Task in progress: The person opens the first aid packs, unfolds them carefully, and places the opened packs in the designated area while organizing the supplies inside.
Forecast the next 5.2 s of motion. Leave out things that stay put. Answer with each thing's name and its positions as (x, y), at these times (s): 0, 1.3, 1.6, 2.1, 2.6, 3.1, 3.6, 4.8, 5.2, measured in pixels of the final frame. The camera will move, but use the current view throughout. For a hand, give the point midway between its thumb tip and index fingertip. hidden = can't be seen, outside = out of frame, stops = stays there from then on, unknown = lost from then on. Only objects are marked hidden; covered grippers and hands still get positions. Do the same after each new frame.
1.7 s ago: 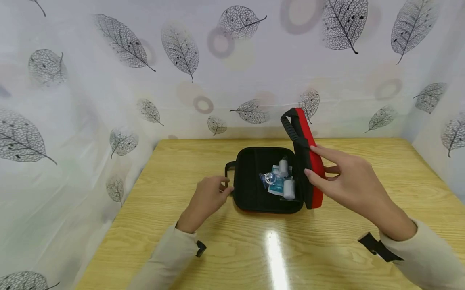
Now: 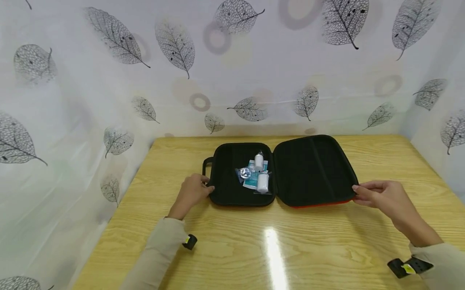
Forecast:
white wrapped gauze roll: (263, 183) (263, 183) (263, 183) (263, 183) (262, 181) (261, 182) (269, 176) (324, 162) (327, 159)
right hand: (353, 189) (324, 172) (300, 170) (274, 177) (262, 182) (262, 183) (271, 177) (326, 162) (330, 159)

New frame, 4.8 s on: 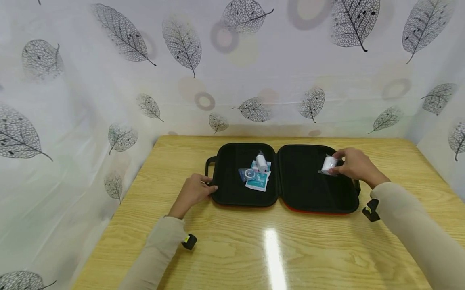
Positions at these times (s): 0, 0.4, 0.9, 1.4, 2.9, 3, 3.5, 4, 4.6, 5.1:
white wrapped gauze roll: (329, 164) (332, 162) (326, 161) (321, 162) (315, 162) stops
right hand: (331, 165) (335, 161) (328, 161) (322, 162) (323, 163) (324, 163) (321, 157) (295, 157) (267, 158) (258, 158)

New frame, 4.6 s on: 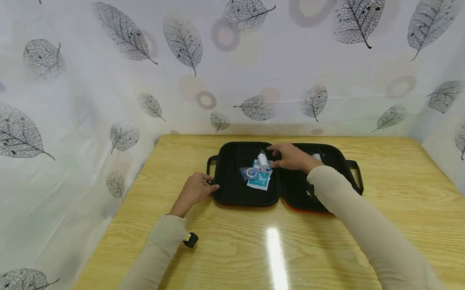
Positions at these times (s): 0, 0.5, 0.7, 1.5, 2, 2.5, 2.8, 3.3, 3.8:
white wrapped gauze roll: (263, 162) (262, 161) (262, 161) (264, 159) (277, 156) (306, 158) (323, 165) (337, 174) (335, 177)
right hand: (268, 157) (260, 157) (258, 158) (265, 159) (279, 154) (309, 158) (324, 164) (339, 172) (338, 177)

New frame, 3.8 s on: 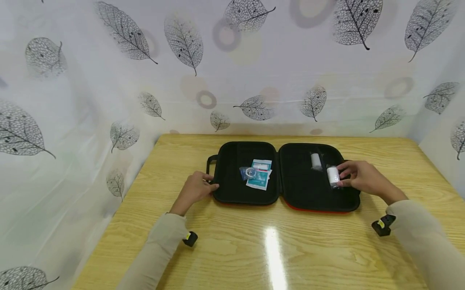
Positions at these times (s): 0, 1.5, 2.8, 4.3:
white wrapped gauze roll: (333, 176) (320, 175) hidden (320, 175)
right hand: (337, 176) (330, 177) (293, 171) (253, 175)

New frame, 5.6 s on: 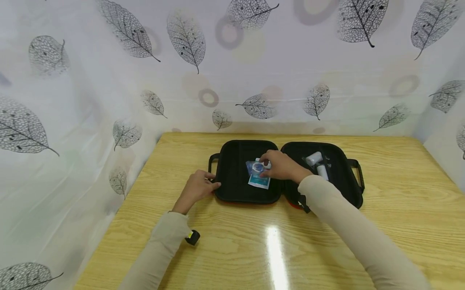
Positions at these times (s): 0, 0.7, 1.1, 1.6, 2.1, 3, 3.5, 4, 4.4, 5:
tape roll in blue wrapper: (257, 168) (290, 165) (316, 171) (341, 179) (349, 183) (337, 189) (334, 190) (325, 189) stops
right hand: (259, 169) (293, 168) (318, 174) (344, 183) (353, 187) (340, 192) (340, 191) (335, 190) (348, 180) (355, 180)

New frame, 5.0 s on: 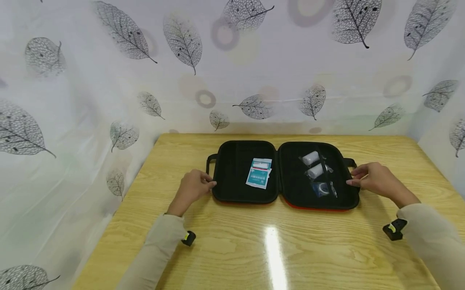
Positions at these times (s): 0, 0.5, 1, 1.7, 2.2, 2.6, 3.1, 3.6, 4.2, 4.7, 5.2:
teal and white packet: (259, 173) (259, 173) (259, 173) (259, 173) (262, 173) (263, 171) (253, 164) (231, 158) (226, 159) (233, 159) (241, 160)
left hand: (214, 183) (219, 178) (239, 175) (250, 172) (254, 173) (253, 171) (245, 163) (222, 157) (219, 158) (224, 158) (233, 158)

